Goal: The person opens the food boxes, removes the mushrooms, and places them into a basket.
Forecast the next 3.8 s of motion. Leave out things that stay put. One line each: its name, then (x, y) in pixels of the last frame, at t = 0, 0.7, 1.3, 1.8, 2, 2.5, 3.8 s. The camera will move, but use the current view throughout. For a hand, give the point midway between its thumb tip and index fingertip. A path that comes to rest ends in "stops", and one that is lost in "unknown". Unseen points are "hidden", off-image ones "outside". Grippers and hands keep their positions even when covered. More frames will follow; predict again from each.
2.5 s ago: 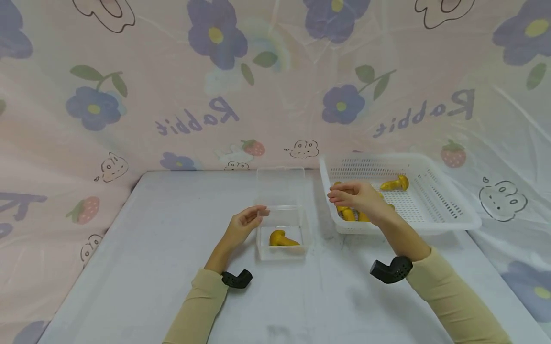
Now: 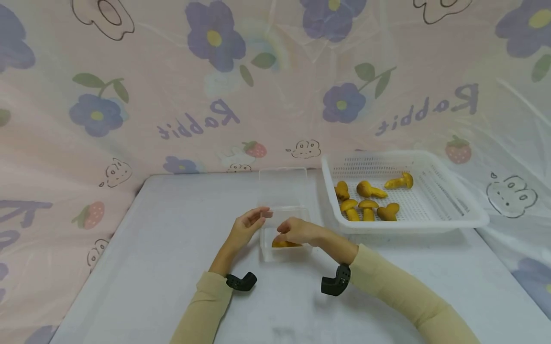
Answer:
yellow mushroom: (284, 243) (280, 241) (279, 234) (288, 223) (291, 220) (303, 212) hidden
right hand: (279, 238) (279, 244) (278, 227) (288, 211) (293, 208) (308, 200) unknown

